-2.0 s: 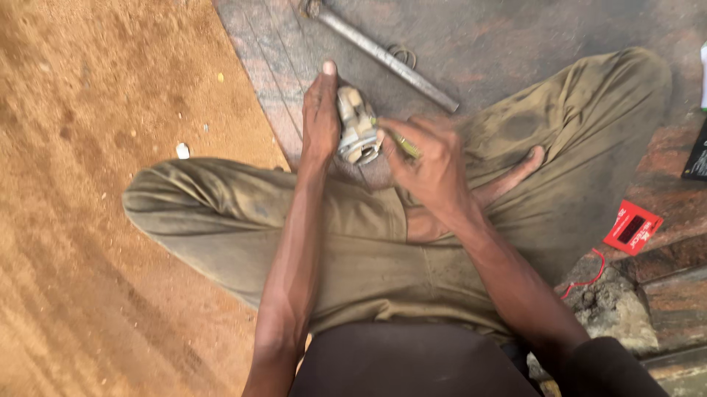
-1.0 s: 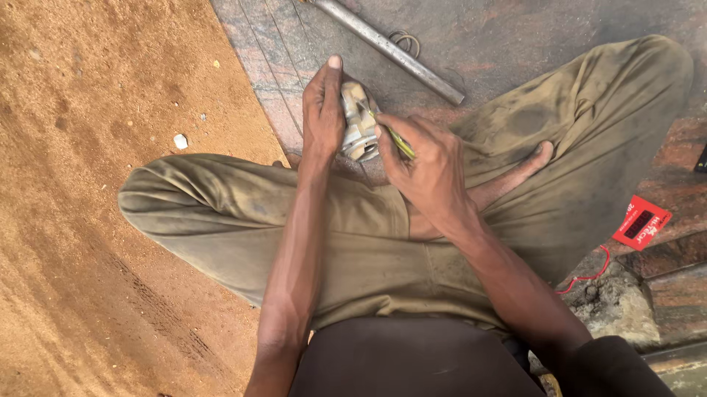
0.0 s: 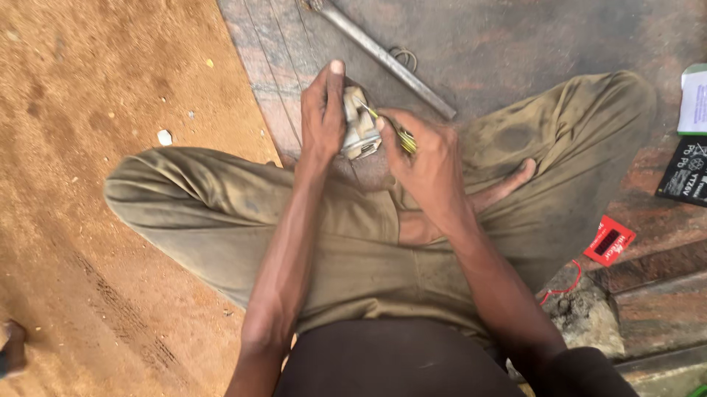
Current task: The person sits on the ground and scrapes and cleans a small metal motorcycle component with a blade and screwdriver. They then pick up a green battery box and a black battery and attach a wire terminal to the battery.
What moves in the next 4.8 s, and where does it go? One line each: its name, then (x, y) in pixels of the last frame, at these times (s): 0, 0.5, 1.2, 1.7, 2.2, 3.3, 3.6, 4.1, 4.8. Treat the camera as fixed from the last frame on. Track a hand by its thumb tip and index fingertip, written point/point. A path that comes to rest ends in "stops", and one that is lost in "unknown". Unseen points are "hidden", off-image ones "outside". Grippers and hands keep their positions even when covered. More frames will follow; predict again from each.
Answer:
small silver metal motor housing: (359, 125) (357, 118) (339, 110) (348, 109) (347, 116) (355, 116) (346, 114) stops
yellow-handled screwdriver: (395, 130) (387, 134) (363, 130) (367, 140) (368, 142) (370, 147) (381, 145) (376, 131) (382, 131)
left hand: (336, 66)/(346, 92) (328, 81)/(350, 97) (305, 71)/(335, 84) (318, 74)/(337, 88) (309, 76)/(331, 65) (314, 75)/(357, 92) (298, 70)/(346, 86) (306, 69)/(352, 89) (308, 69)/(352, 89)
right hand: (381, 128)/(381, 111) (383, 137)/(382, 122) (362, 136)/(354, 123) (359, 145)/(357, 118) (367, 151)/(363, 128) (366, 153)/(356, 128) (376, 144)/(371, 114) (371, 133)/(365, 108) (375, 134)/(370, 105)

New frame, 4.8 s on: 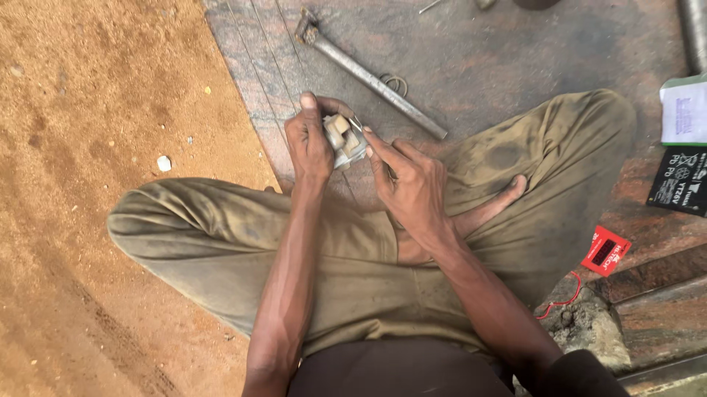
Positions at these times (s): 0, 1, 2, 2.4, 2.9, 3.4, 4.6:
small silver metal motor housing: (344, 139) (345, 135) (343, 177) (338, 194) (318, 178) (335, 143) (334, 159)
yellow-handled screwdriver: (378, 154) (408, 137) (377, 150) (378, 162) (374, 144) (368, 140) (373, 135)
left hand: (305, 97)/(348, 114) (303, 94)/(344, 112) (317, 99)/(322, 112) (317, 110)/(318, 107) (309, 102)/(307, 98) (304, 91)/(301, 87) (298, 104)/(299, 92)
right hand: (372, 157)/(366, 130) (397, 137)/(399, 114) (371, 172)/(373, 151) (383, 168)/(384, 157) (393, 136)/(398, 109) (389, 156)/(379, 131) (366, 143)/(379, 114)

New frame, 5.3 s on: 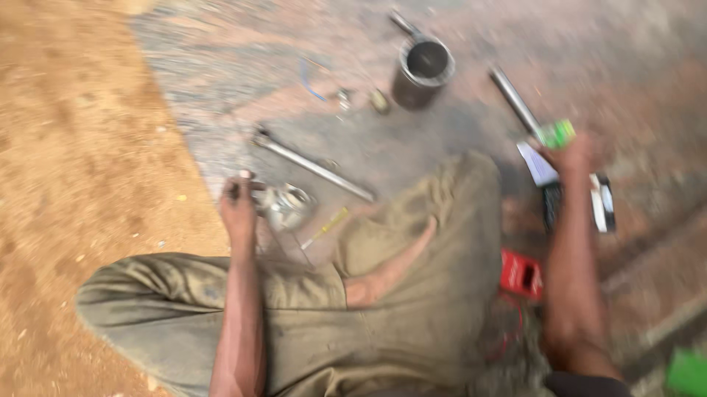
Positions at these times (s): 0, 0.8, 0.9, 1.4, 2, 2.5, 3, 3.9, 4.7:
small silver metal motor housing: (283, 205) (276, 189) stops
green battery with white label: (549, 149) (385, 127) (361, 128) (339, 125) stops
test bulb with blue and orange wires: (344, 98) (344, 98) (344, 98) (340, 91) (334, 80) (347, 184) (339, 194) (340, 187) (344, 194)
left hand: (243, 169)/(253, 175) (266, 148)/(264, 160) (270, 151)/(268, 166) (289, 168)/(280, 162) (290, 146)/(270, 118) (318, 141)/(315, 122) (300, 119)/(314, 124) (324, 130)/(319, 123) (326, 133)/(321, 124)
right hand: (512, 139)/(551, 139) (385, 148)/(386, 105) (364, 152)/(360, 109) (326, 72)/(329, 55) (327, 41)/(329, 30) (356, 128)/(361, 102) (371, 155)/(369, 142) (368, 144)/(373, 128) (368, 145)/(373, 129)

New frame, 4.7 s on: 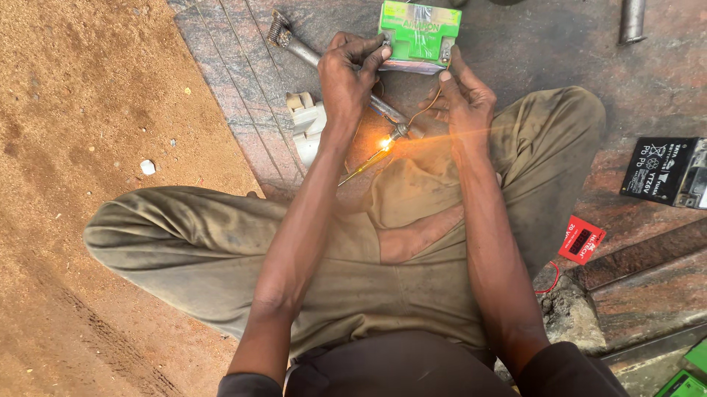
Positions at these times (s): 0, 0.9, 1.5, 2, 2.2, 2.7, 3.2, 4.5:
black battery: (666, 172) (666, 172) (662, 162) (488, 39) (495, 45) stops
test bulb with blue and orange wires: (395, 135) (437, 188) (389, 165) (364, 161) (399, 171) (459, 139) (446, 130) (395, 133)
left hand: (387, 50)/(381, 34) (431, 110)/(432, 99) (364, 97)/(364, 82) (350, 91)/(352, 79) (390, 88)/(394, 75) (464, 46)/(452, 40) (473, 37)/(455, 26) (365, 48)/(355, 40)
right hand: (442, 75)/(452, 47) (438, 119)/(473, 62) (637, 149)/(706, 136) (463, 66)/outside (469, 62)/outside (514, 91)/(524, 64) (519, 89)/(524, 65) (440, 83)/(448, 53)

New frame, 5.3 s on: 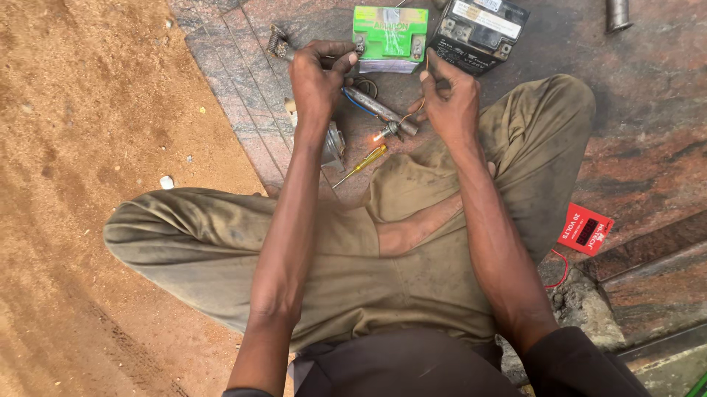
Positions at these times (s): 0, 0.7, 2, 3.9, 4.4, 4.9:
test bulb with blue and orange wires: (389, 130) (382, 123) (397, 121) (410, 122) (404, 119) (401, 119)
left hand: (353, 55)/(351, 44) (351, 47)/(352, 43) (378, 30)/(385, 26) unknown
right hand: (422, 75)/(425, 49) (425, 75)/(430, 47) (445, 56)/(461, 21) (448, 62)/(451, 37) (443, 61)/(450, 45) (440, 65)/(451, 30)

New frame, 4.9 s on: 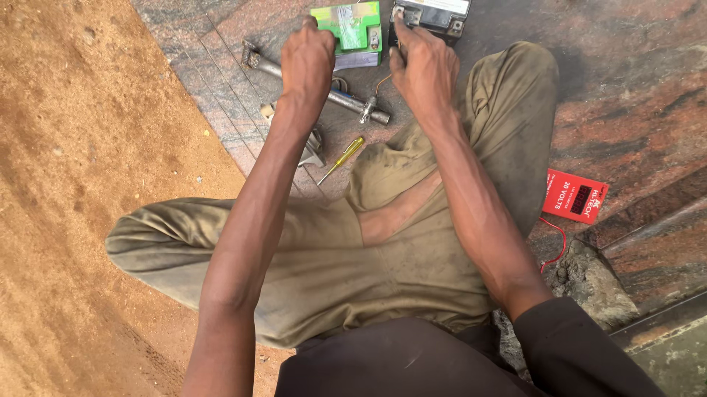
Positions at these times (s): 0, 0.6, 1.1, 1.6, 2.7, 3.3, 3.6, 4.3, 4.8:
green battery with white label: (351, 33) (351, 33) (351, 33) (351, 33) (351, 33) (351, 33) (351, 33) (341, 16) (343, 14)
test bulb with blue and orange wires: (369, 107) (380, 90) (378, 86) (377, 96) (342, 87) (406, 76) (371, 52) (357, 94) (353, 94)
left hand: (319, 37)/(321, 43) (318, 42)/(319, 36) (311, 37)/(313, 37) (331, 64)/(327, 59) (333, 81)/(332, 74) (324, 60)/(322, 54) (310, 60)/(302, 39) (317, 52)/(307, 30) (317, 49)/(311, 29)
right hand: (396, 50)/(400, 14) (429, 47)/(449, 10) (411, 48)/(423, 11) (385, 75)/(388, 48) (346, 88)/(348, 78) (343, 66)/(345, 62) (344, 47)/(348, 44) (320, 33)/(324, 28) (325, 32)/(324, 26)

